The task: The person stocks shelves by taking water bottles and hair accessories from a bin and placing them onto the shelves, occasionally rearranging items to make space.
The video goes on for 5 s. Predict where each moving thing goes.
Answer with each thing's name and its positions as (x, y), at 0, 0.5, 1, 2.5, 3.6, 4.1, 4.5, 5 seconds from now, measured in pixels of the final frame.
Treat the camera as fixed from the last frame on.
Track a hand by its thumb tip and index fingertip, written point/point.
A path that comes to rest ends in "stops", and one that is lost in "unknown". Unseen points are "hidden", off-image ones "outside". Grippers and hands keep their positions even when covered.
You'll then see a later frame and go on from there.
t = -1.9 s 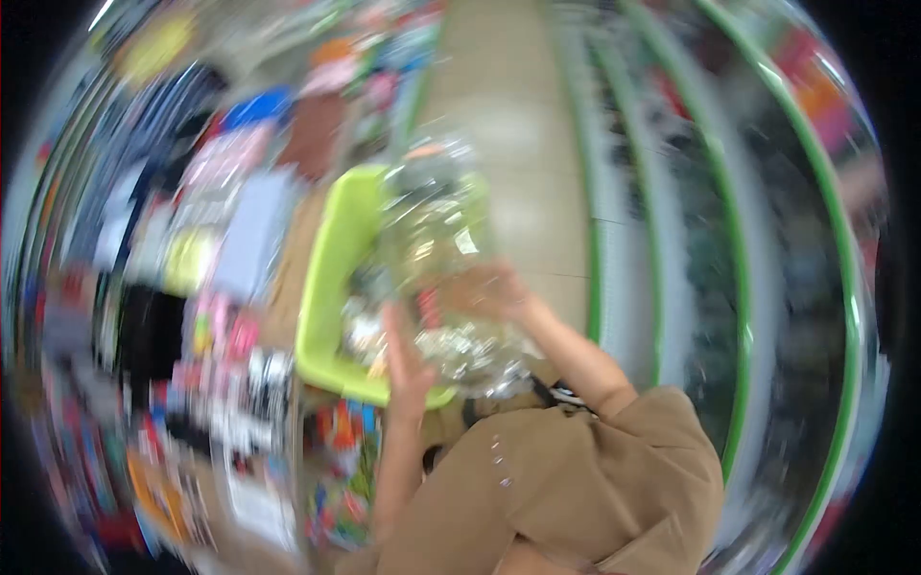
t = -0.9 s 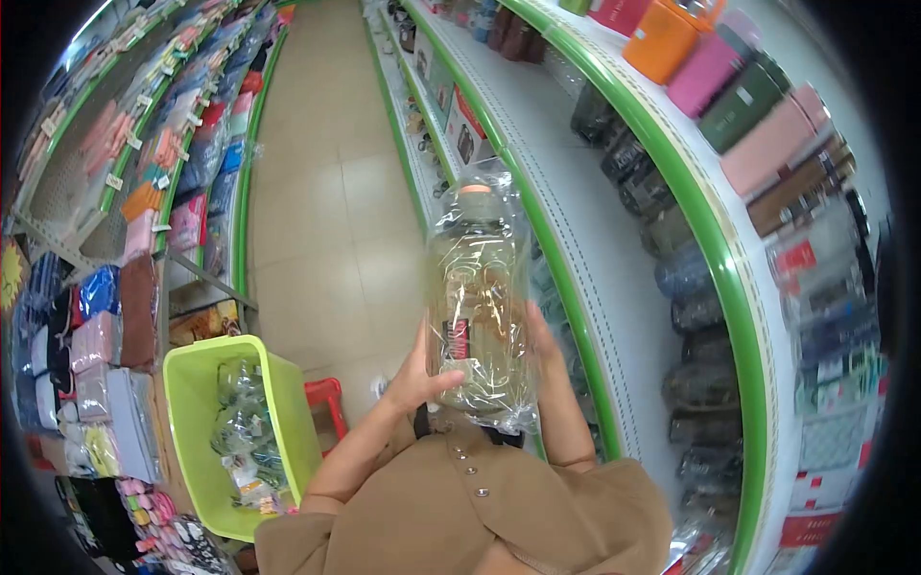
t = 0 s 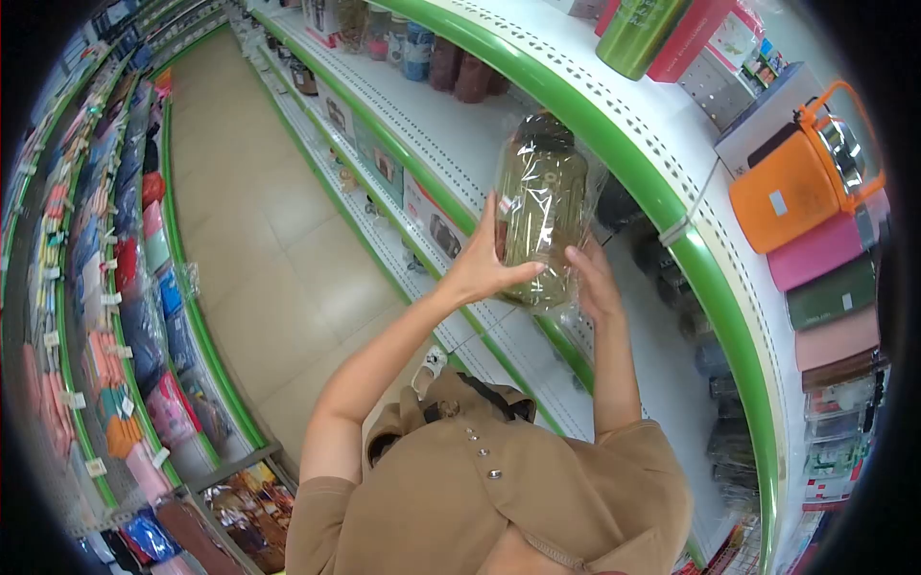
olive-green bottle in plastic wrap: (544, 213) hidden hidden hidden (556, 133) stops
left hand: (545, 270)/(491, 190) (547, 162)/(549, 132) (551, 147)/(563, 116) (541, 137)/(542, 97) (464, 400)/(502, 398) (424, 515)/(446, 532) (459, 560)/outside outside
right hand: (565, 249)/(567, 216) (588, 186)/(598, 180) (607, 196)/(630, 197) (582, 160)/(617, 162) (454, 423)/(490, 442) (408, 534)/(419, 555) outside outside

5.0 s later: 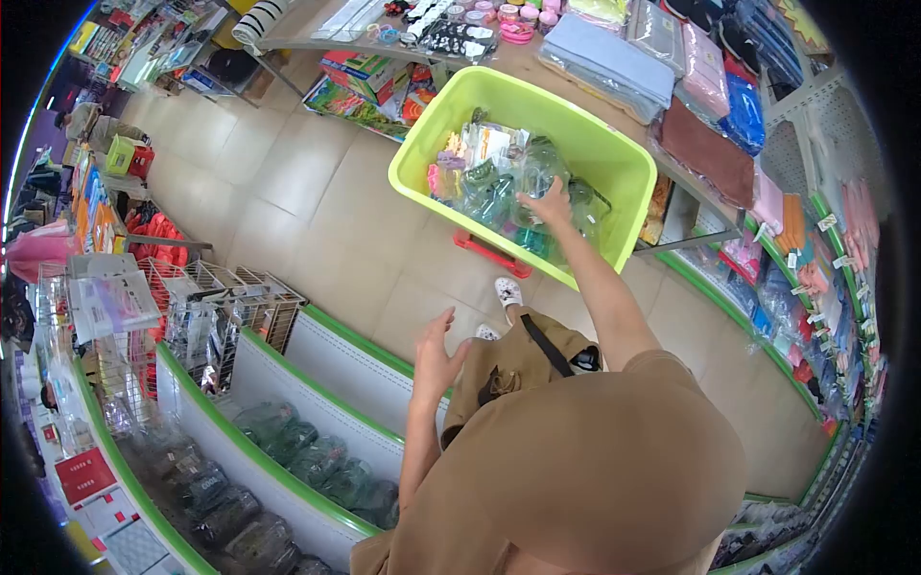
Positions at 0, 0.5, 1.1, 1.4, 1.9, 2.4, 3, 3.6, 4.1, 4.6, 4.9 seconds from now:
large clear grey bottle with black and blue lid: (538, 178) (540, 187) (540, 185) (486, 193) (412, 423) outside outside outside outside outside hidden
left hand: (466, 343)/(450, 309) (486, 260)/(473, 229) (514, 181)/(517, 179) (494, 221)/(452, 205) (479, 444)/(398, 461) (599, 574)/outside outside outside outside outside outside
right hand: (517, 196)/(558, 176) (529, 190)/(571, 172) (585, 204)/(559, 188) (560, 209)/(514, 171) (481, 403)/(416, 382) outside outside outside outside outside outside

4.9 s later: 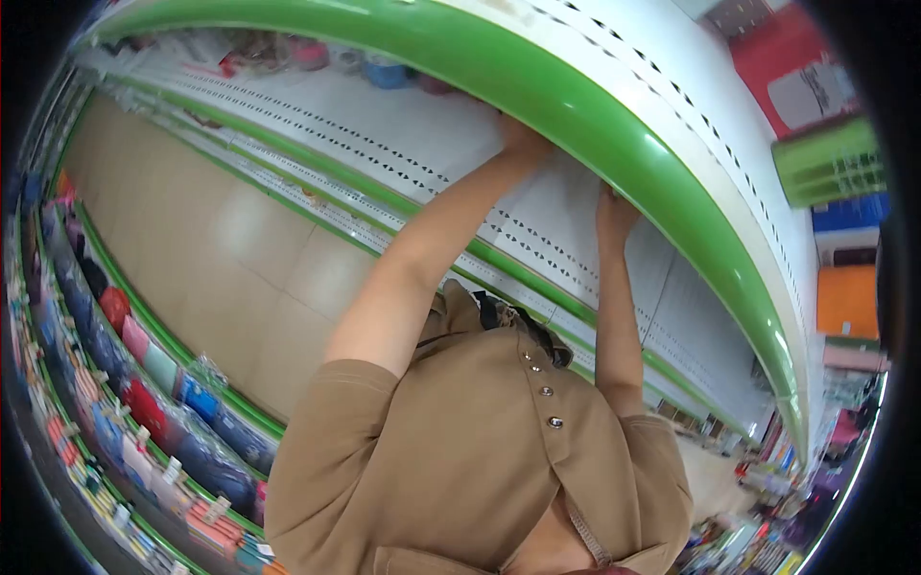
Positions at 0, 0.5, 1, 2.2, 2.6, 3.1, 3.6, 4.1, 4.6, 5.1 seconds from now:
large clear grey bottle with black and blue lid: (488, 541) (488, 541) (488, 541) (488, 541) (494, 534) (480, 520) (479, 516) (502, 540) (536, 562) (550, 571)
left hand: (565, 122)/(550, 82) (561, 137)/(557, 99) (556, 144)/(558, 109) (572, 516)/(586, 513) (552, 552)/(558, 556) (568, 554)/(567, 557) (552, 560)/(550, 560) (546, 571)/(543, 559) outside outside
right hand: (593, 185)/(614, 165) (628, 212)/(646, 202) (644, 206)/(666, 197) (568, 522)/(580, 525) (518, 557)/(499, 568) (514, 545)/(477, 546) (505, 548)/(489, 540) outside/(509, 563) outside outside

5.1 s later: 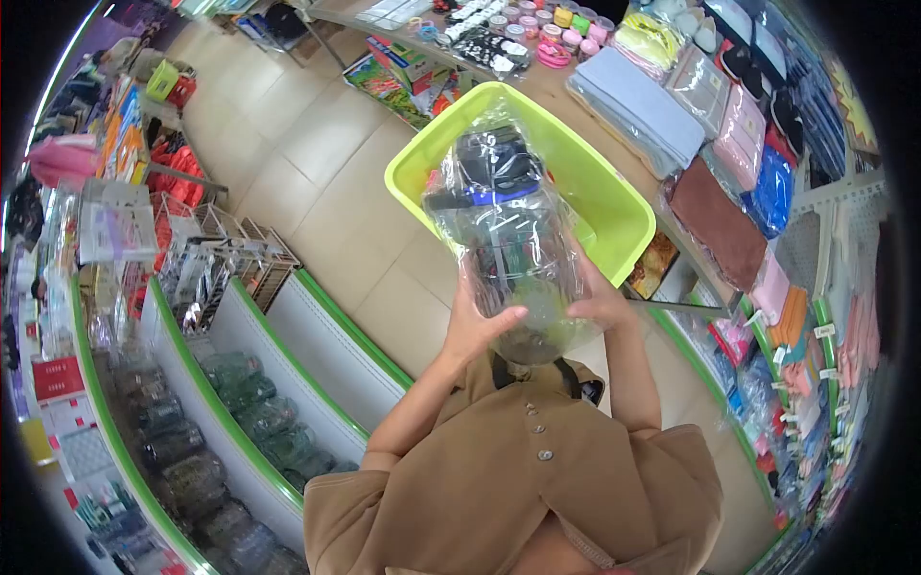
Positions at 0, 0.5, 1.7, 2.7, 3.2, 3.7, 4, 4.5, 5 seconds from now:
large clear grey bottle with black and blue lid: (515, 247) (583, 380) outside outside outside outside outside outside outside
left hand: (526, 310)/(477, 242) (530, 413)/(475, 317) outside outside outside outside outside outside outside
right hand: (565, 316)/(559, 220) (626, 382)/(584, 304) outside outside outside outside outside outside outside

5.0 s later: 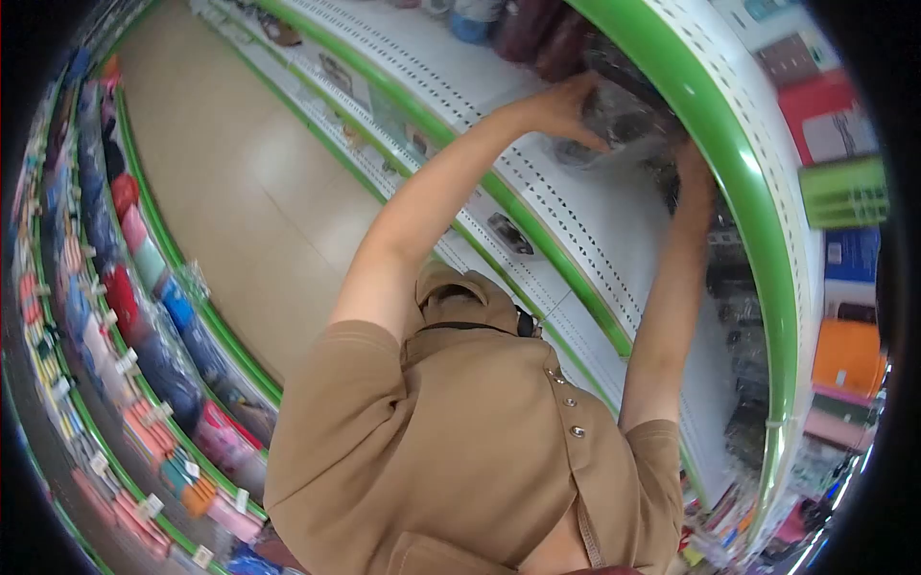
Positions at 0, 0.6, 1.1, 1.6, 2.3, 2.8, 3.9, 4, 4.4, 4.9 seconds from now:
large clear grey bottle with black and blue lid: (626, 118) (640, 133) (652, 136) (627, 182) (685, 235) stops
left hand: (603, 155)/(601, 84) (619, 163)/(620, 98) (647, 174)/(629, 93) (625, 174)/(630, 136) (616, 356)/(648, 353) (547, 497)/(559, 506) (467, 566)/(469, 574) (470, 568)/outside (475, 545)/(480, 562) (469, 555)/(480, 564)
right hand: (693, 117)/(702, 100) (711, 141)/(726, 126) (672, 163)/(681, 136) (641, 174)/(659, 145) (594, 399)/(618, 405) (520, 505)/(532, 514) (448, 552)/(443, 558) (455, 550)/(445, 556) (465, 530)/(435, 525) (455, 541)/(441, 532)

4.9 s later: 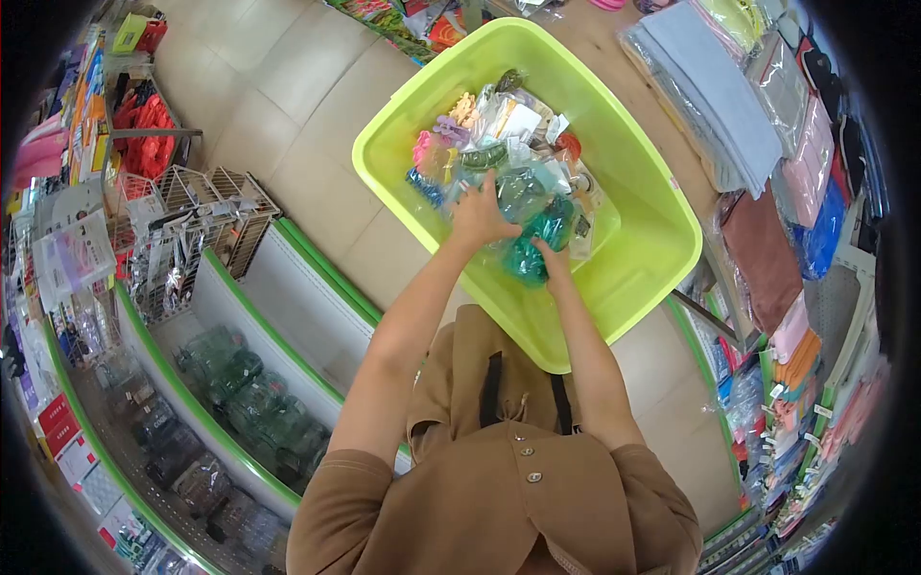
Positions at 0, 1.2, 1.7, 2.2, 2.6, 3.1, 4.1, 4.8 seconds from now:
clear pale-blue bottle with light blue lid: (507, 194) (411, 513) (350, 573) outside (295, 539) (285, 529) (266, 510) (269, 508)
teal bottle with orange button: (543, 239) (514, 361) (343, 532) (289, 550) (259, 520) (249, 510) (231, 492) (231, 492)
left hand: (514, 234)/(484, 171) (447, 539)/(385, 498) outside/(341, 573) outside (292, 543)/(287, 543) (277, 493)/(269, 507) (273, 512)/(276, 533) (274, 507)/(280, 528)
right hand: (532, 240)/(550, 231) (551, 387)/(521, 346) (368, 553)/(336, 516) (311, 558)/(274, 538) (269, 524)/(232, 508) (249, 492)/(231, 492) (186, 454)/(168, 426) (195, 462)/(181, 433)

